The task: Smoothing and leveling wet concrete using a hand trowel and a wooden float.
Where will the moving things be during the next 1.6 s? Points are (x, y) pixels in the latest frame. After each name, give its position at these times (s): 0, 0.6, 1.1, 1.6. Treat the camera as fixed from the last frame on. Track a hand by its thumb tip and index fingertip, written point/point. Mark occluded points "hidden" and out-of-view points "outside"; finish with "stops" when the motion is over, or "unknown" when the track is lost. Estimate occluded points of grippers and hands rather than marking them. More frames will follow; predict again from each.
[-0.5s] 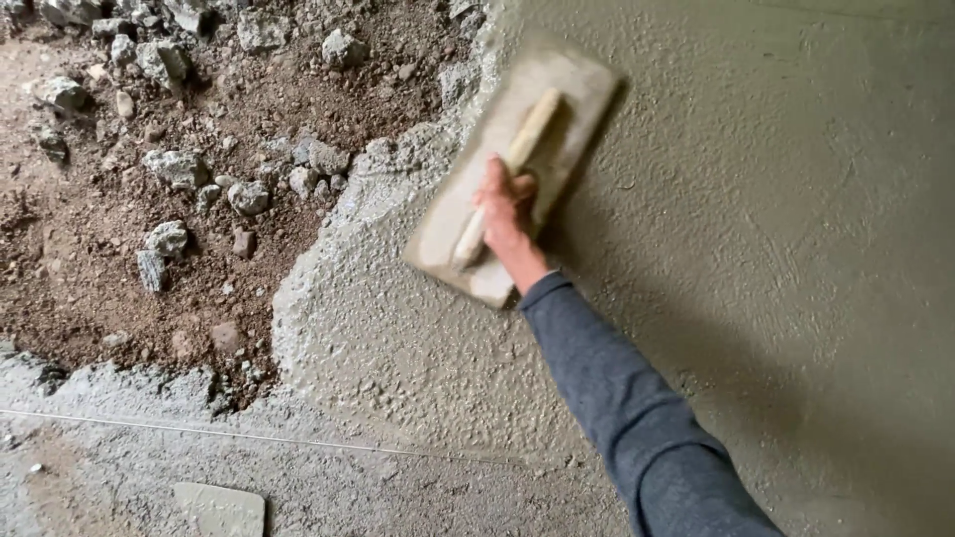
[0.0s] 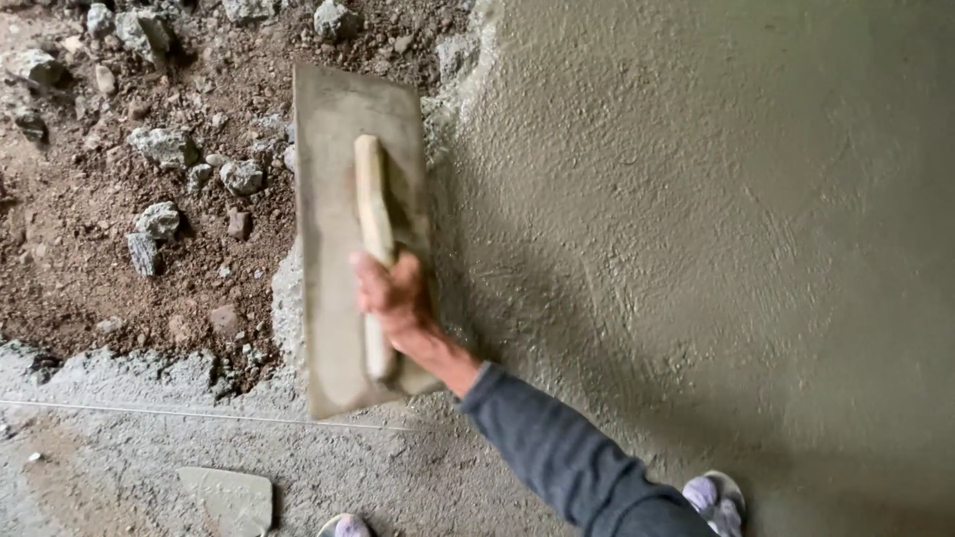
rectangular wooden float: (367, 239) (761, 306) (607, 315) (301, 353)
metal hand trowel with blue handle: hidden (261, 524) (259, 534) outside
right hand: (351, 249)/(360, 291) (777, 318)/(756, 327) (608, 339)/(603, 347) (281, 387)/(305, 379)

